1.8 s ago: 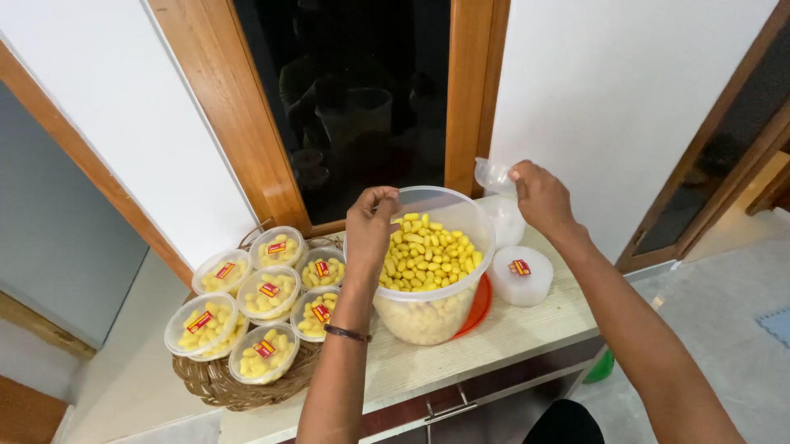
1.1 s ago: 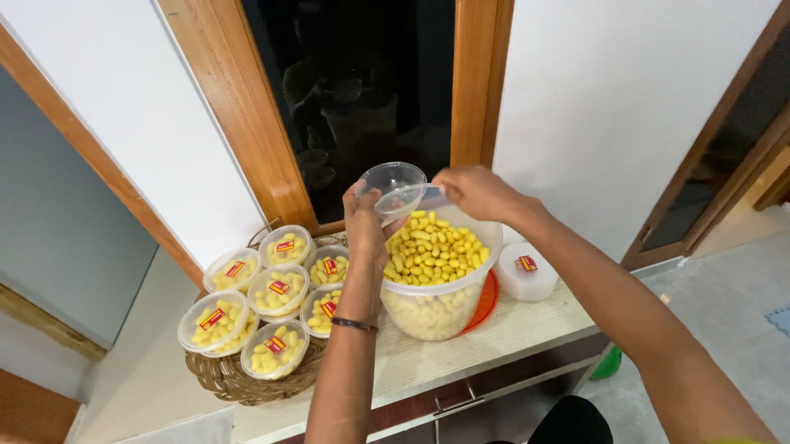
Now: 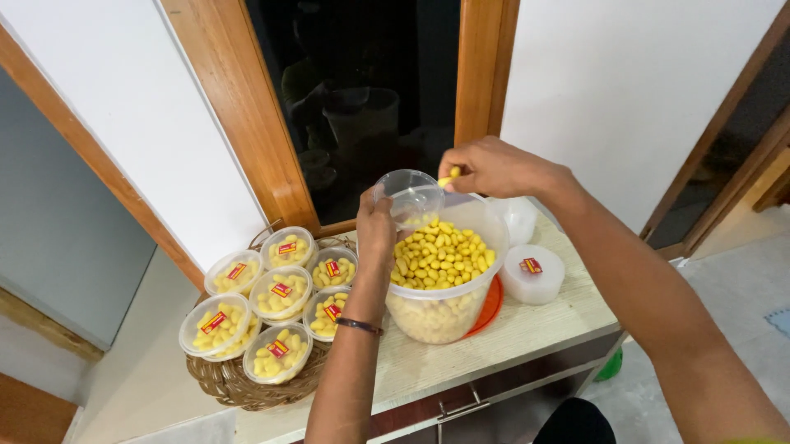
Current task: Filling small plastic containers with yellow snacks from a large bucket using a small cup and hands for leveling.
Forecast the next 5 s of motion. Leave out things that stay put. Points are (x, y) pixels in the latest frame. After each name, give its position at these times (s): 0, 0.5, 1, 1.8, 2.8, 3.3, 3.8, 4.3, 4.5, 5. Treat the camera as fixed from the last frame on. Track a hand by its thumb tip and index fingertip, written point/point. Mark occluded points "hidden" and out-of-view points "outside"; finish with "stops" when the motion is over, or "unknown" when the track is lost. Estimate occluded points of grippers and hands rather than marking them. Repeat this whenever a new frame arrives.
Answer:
small clear plastic cup: (409, 199) (424, 225) (419, 211) (420, 212) (423, 215) (423, 218) (423, 218) (421, 210) (421, 220) (424, 223)
handful of yellow snacks: (449, 176) (420, 225) (416, 221) (418, 222) (418, 223) (421, 226) (420, 227) (418, 223) hidden hidden
handful of yellow snacks: hidden hidden hidden hidden (469, 261) (471, 248) (472, 236) (473, 223) (432, 217) (431, 210)
left hand: (385, 198)/(380, 187) (395, 202)/(405, 200) (385, 199)/(390, 195) (386, 202)/(393, 197) (389, 206)/(397, 196) (391, 206)/(399, 198) (389, 205)/(398, 202) (385, 200)/(396, 198) (397, 203)/(405, 200) (400, 205)/(409, 203)
right hand: (449, 191)/(454, 186) (422, 229)/(419, 227) (423, 291)/(435, 293) (443, 295)/(440, 295) (467, 265)/(471, 267) (466, 274)/(463, 261) (466, 252)/(459, 261) (476, 219)/(471, 221) (434, 214)/(429, 210) (432, 206)/(425, 210)

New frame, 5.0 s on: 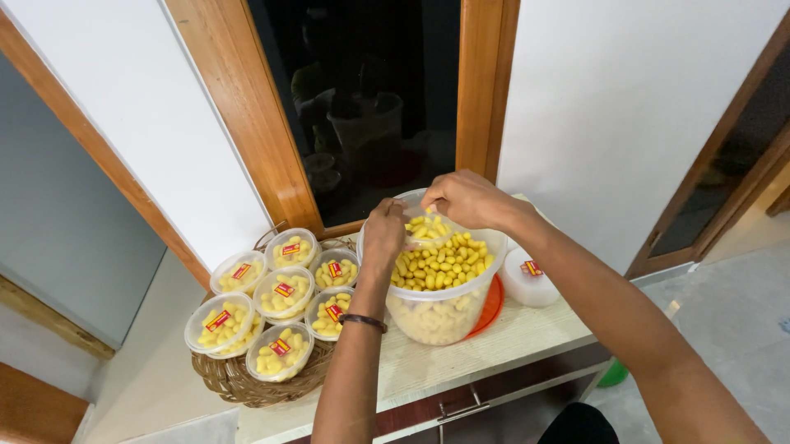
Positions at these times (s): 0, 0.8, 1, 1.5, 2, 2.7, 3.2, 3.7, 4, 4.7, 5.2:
small clear plastic cup: (423, 223) (417, 207) (417, 207) (419, 207) (422, 210) (423, 211) (425, 227) (424, 223) (423, 222) (419, 210) (419, 212)
handful of yellow snacks: hidden hidden hidden hidden hidden (468, 263) (417, 205) (432, 207) hidden hidden hidden
left hand: (400, 206)/(409, 204) (379, 197)/(386, 197) (380, 198)/(387, 197) (380, 199)/(390, 196) (385, 200)/(394, 198) (387, 199)/(396, 198) (397, 203)/(411, 203) (397, 200)/(405, 202) (394, 201)/(403, 203) (383, 199)/(392, 198) (385, 199)/(395, 198)
right hand: (431, 207)/(425, 210) (441, 291)/(465, 291) (439, 290)/(467, 291) (437, 295)/(466, 298) (457, 290)/(475, 289) (471, 280)/(462, 271) (413, 217)/(409, 218) (432, 212)/(430, 215) (433, 203)/(425, 207) (432, 290)/(431, 298) (418, 301)/(417, 307)

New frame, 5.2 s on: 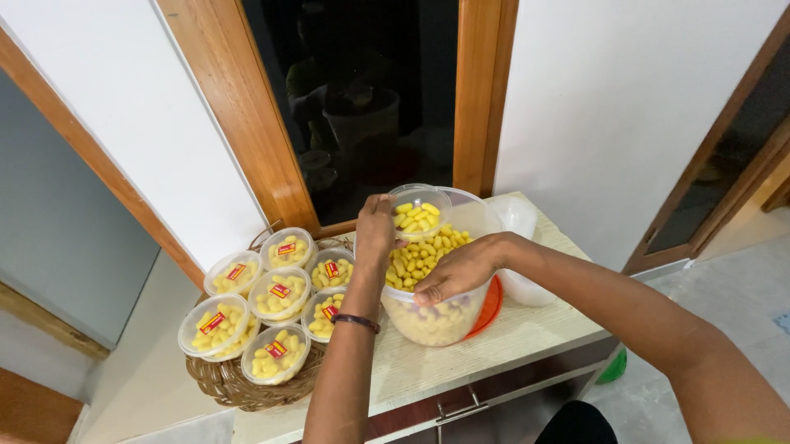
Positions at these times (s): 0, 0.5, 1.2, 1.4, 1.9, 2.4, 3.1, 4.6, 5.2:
handful of yellow snacks: hidden (443, 277) (413, 202) (420, 197) (408, 188) hidden hidden hidden hidden
right hand: (417, 304)/(415, 308) (451, 288)/(432, 285) (410, 220)/(407, 215) (418, 210)/(400, 201) (401, 199)/(389, 190) (387, 200)/(387, 185) (445, 260)/(448, 263) (461, 285)/(449, 275) (460, 265)/(450, 255)

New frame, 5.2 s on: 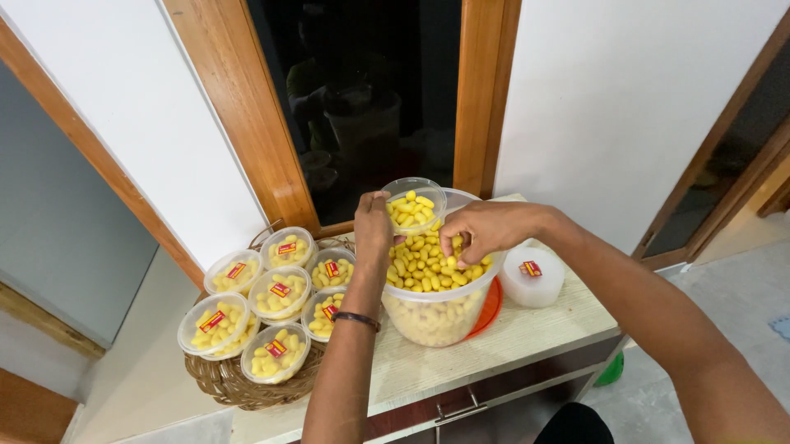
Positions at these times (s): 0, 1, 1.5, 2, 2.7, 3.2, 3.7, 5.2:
small clear plastic cup: (413, 206) (417, 216) (418, 218) (420, 216) (419, 220) (417, 223) (414, 212) (412, 207)
handful of yellow snacks: (457, 252) (432, 201) (426, 189) (430, 192) hidden hidden hidden hidden
right hand: (464, 268)/(454, 257) (441, 208)/(432, 210) (430, 201)/(422, 198) (432, 196)/(425, 204) (418, 206)/(421, 209) (411, 219)/(418, 219) (450, 219)/(448, 227) (451, 257)/(446, 249)

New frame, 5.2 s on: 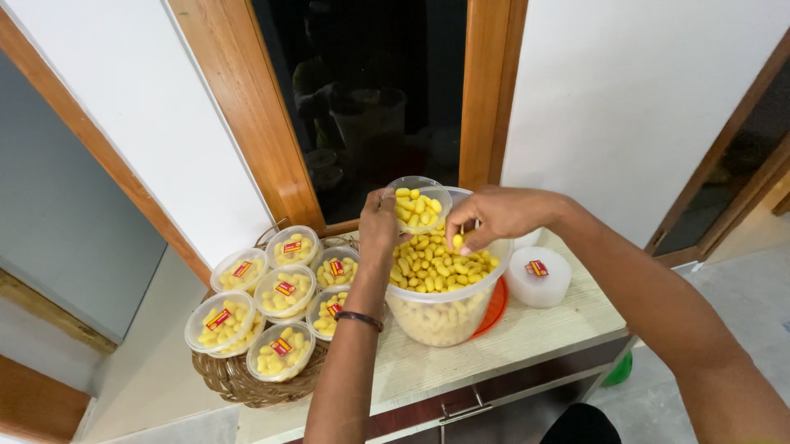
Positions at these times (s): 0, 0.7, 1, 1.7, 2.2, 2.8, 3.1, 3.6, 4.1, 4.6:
handful of yellow snacks: (458, 239) (425, 181) (415, 182) hidden hidden hidden hidden hidden hidden hidden
handful of yellow snacks: hidden hidden hidden hidden hidden (460, 265) (463, 228) (437, 174) (412, 187) hidden
right hand: (457, 258)/(452, 249) (422, 194)/(419, 192) (408, 192)/(411, 196) (423, 181)/(391, 166) (468, 240)/(464, 253) (469, 280)/(457, 274) (467, 244)/(455, 237) (434, 186)/(434, 180) (405, 195)/(404, 187) (429, 192)/(426, 184)

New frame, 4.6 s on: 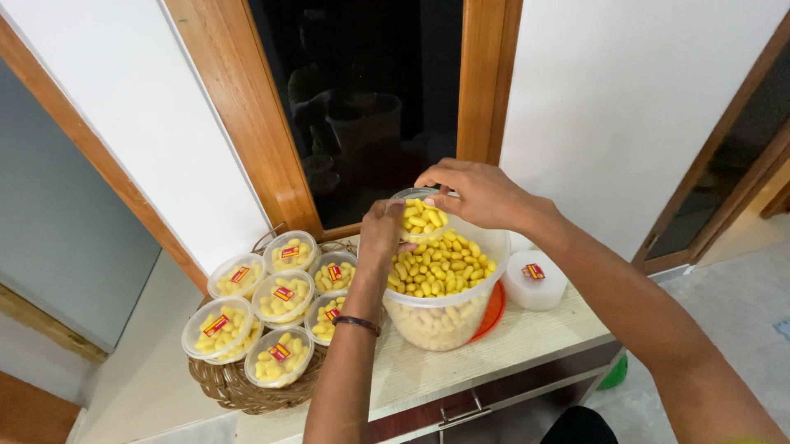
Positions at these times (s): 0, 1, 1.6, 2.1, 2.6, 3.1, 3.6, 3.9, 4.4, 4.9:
left hand: (398, 201)/(403, 204) (386, 196)/(394, 201) (392, 200)/(402, 204) (385, 197)/(393, 200) (381, 193)/(390, 196) (387, 194)/(399, 198) (385, 197)/(398, 200) (384, 194)/(396, 199) (378, 193)/(390, 195) (386, 193)/(398, 197)
right hand: (429, 199)/(426, 191) (447, 283)/(446, 280) (431, 204)/(424, 198) (456, 272)/(463, 269) (453, 293)/(458, 293) (429, 235)/(428, 231) (420, 201)/(414, 195) (443, 265)/(449, 264) (444, 296)/(450, 293) (441, 219)/(431, 214)

